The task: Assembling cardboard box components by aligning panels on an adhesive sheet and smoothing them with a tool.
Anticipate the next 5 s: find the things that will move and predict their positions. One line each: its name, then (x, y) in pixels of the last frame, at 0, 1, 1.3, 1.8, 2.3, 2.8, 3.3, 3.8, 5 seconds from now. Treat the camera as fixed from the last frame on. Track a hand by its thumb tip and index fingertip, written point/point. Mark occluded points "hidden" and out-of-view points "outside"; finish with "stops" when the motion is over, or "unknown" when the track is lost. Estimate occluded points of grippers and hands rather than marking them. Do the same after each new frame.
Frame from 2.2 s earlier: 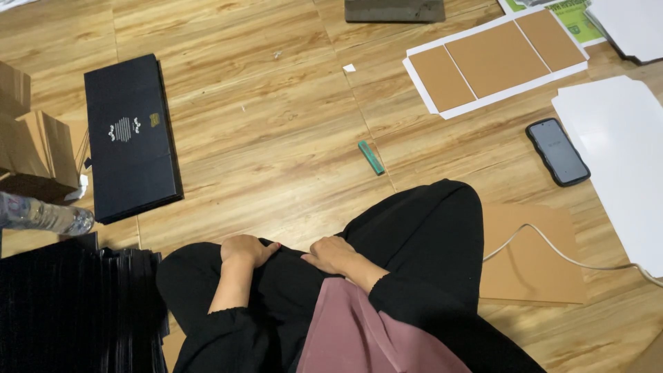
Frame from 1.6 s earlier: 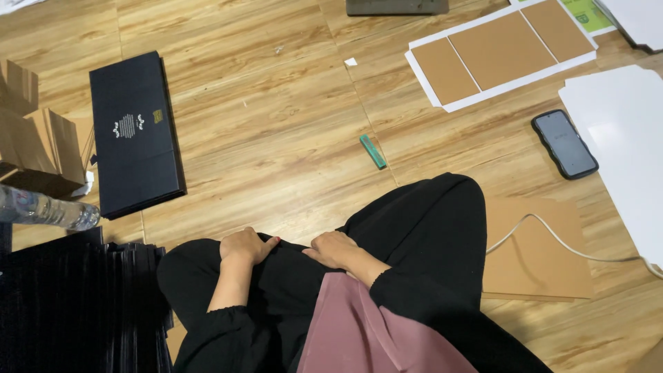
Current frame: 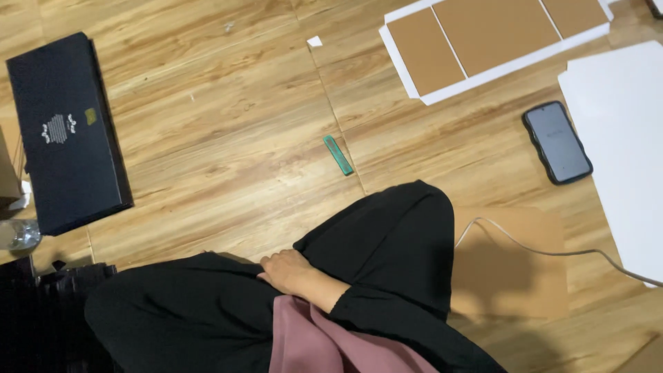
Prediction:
cover sheet with three brown cardboard panels: (497, 29) (497, 29) (501, 29) (465, 35) (238, 128) (242, 124) (241, 113) (245, 112) (244, 105)
right hand: (259, 276)/(269, 268) (379, 100)/(381, 83) (412, 69)/(416, 68) (380, 65)/(387, 48) (231, 223)/(230, 221) (303, 207)/(304, 195) (303, 158)/(322, 139) (299, 167)/(320, 145) (299, 163)/(300, 126)

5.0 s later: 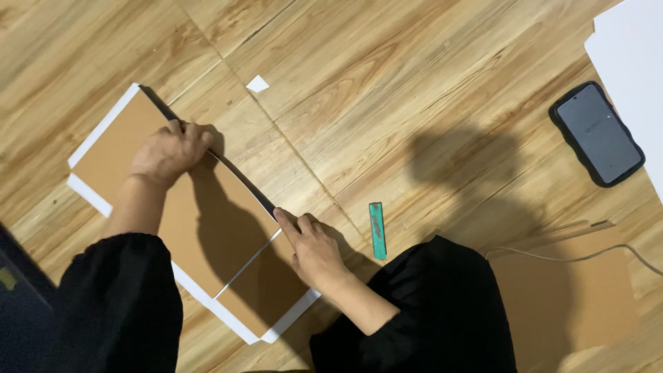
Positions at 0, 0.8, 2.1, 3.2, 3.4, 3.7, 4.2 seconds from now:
cover sheet with three brown cardboard panels: (197, 212) (181, 248) (173, 230) (182, 244) (186, 248) (183, 247) (191, 245)
green smoothing tool: (377, 230) (372, 221) (264, 209) (208, 179) (212, 188) (188, 141) (185, 183)
left hand: (192, 143)/(197, 142) (246, 276)/(244, 196) (244, 258)/(235, 193) (250, 272)/(245, 212) (246, 267)/(244, 212) (239, 268)/(245, 212) (242, 259)/(247, 208)
right hand: (295, 260)/(278, 213) (353, 238)/(373, 205) (274, 221)/(268, 211) (220, 194)/(208, 179) (220, 190)/(211, 176) (197, 157)/(192, 141) (189, 188)/(184, 173)

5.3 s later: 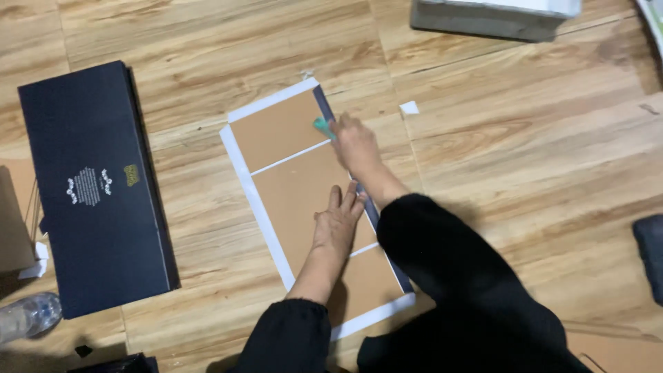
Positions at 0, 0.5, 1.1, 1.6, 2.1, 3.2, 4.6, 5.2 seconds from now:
cover sheet with three brown cardboard panels: (314, 210) (316, 211) (321, 207) (321, 207) (325, 205) (313, 200) (233, 146) (321, 223)
green smoothing tool: (326, 128) (424, 201) (435, 248) (429, 246) (430, 228) (393, 272) (472, 209) (472, 209)
left hand: (337, 219)/(361, 199) (342, 246)/(352, 223) (302, 319)/(292, 299) (296, 322)/(286, 303) (321, 284)/(309, 246) (351, 262)/(335, 212) (160, 286)/(183, 249) (337, 232)/(359, 176)
right hand: (336, 137)/(331, 127) (422, 218)/(438, 202) (439, 277)/(452, 257) (442, 277)/(450, 259) (444, 249)/(454, 234) (408, 290)/(409, 273) (468, 247)/(436, 240) (387, 254)/(393, 211)

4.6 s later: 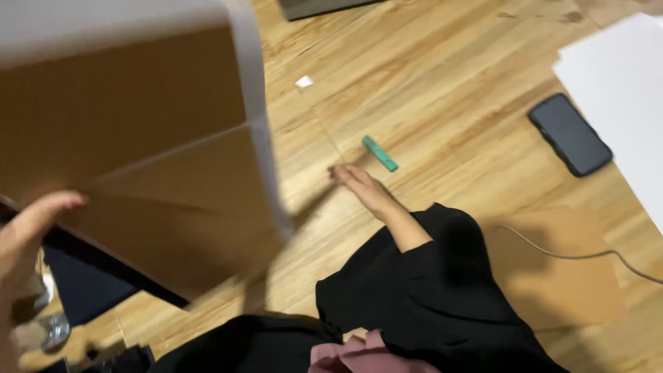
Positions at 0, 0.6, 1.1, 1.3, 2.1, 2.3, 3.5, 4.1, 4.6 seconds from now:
cover sheet with three brown cardboard panels: (124, 135) (258, 199) (249, 188) (248, 188) (247, 190) (245, 190) (248, 191) stops
green smoothing tool: (380, 153) (380, 153) (380, 153) (380, 153) (380, 153) (374, 147) (264, 145) (254, 128) (241, 126)
left hand: (63, 219)/(76, 193) (260, 197)/(259, 145) (254, 192)/(268, 145) (255, 191)/(266, 146) (301, 196)/(288, 173) (300, 196)/(286, 173) (282, 198)/(286, 177) (282, 198)/(285, 179) (285, 202)/(285, 178)
right hand: (339, 167)/(331, 176) (312, 206)/(306, 169) (304, 196)/(302, 167) (302, 197)/(295, 171) (319, 189)/(319, 180) (362, 152)/(369, 131) (264, 153)/(261, 141) (253, 131)/(256, 122) (236, 133)/(243, 127)

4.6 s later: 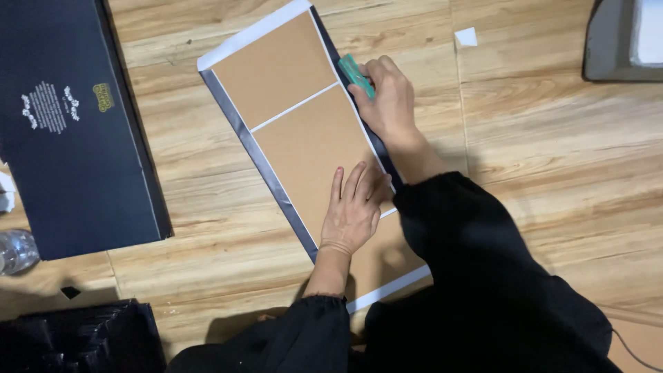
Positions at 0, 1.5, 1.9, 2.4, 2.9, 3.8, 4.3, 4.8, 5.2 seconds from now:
cover sheet with three brown cardboard panels: (323, 162) (325, 171) (323, 165) (329, 166) (333, 177) (367, 233) (329, 231) (312, 227) (316, 228)
green smoothing tool: (357, 78) (311, 47) (343, 111) (379, 149) (426, 238) (499, 213) (499, 213) (492, 199) (406, 126)
left hand: (374, 206)/(389, 177) (378, 209)/(378, 191) (377, 201)/(384, 185) (375, 198)/(373, 162) (372, 201)/(380, 165) (402, 253)/(384, 205) (383, 221)/(452, 170) (379, 224)/(430, 181) (426, 227)/(430, 187)
right hand: (349, 87)/(360, 80) (321, 53)/(323, 29) (348, 114)/(351, 102) (384, 158)/(388, 139) (436, 260)/(447, 241) (568, 219)/(503, 215) (431, 230)/(445, 201) (497, 214)/(522, 190) (424, 148)/(428, 136)

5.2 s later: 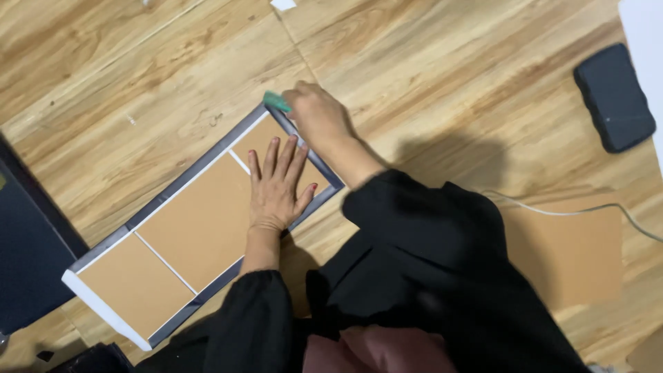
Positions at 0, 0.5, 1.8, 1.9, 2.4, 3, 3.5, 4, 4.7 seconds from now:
cover sheet with three brown cardboard panels: (205, 221) (199, 227) (195, 220) (198, 223) (196, 220) (205, 232) (203, 234) (209, 225) (217, 214)
green smoothing tool: (280, 103) (314, 149) (278, 105) (295, 148) (271, 103) (358, 167) (413, 100) stops
left hand: (317, 185)/(306, 148) (313, 188)/(301, 155) (328, 209)/(274, 142) (329, 210)/(273, 143) (329, 210)/(271, 143) (318, 217)/(328, 163) (220, 161)/(222, 146) unknown
right hand: (290, 116)/(288, 104) (323, 160)/(317, 150) (280, 118)/(278, 104) (295, 149)/(291, 138) (279, 114)/(269, 100) (361, 183)/(367, 161) (368, 138)/(375, 125) (390, 131)/(335, 144) (326, 176)/(322, 149)

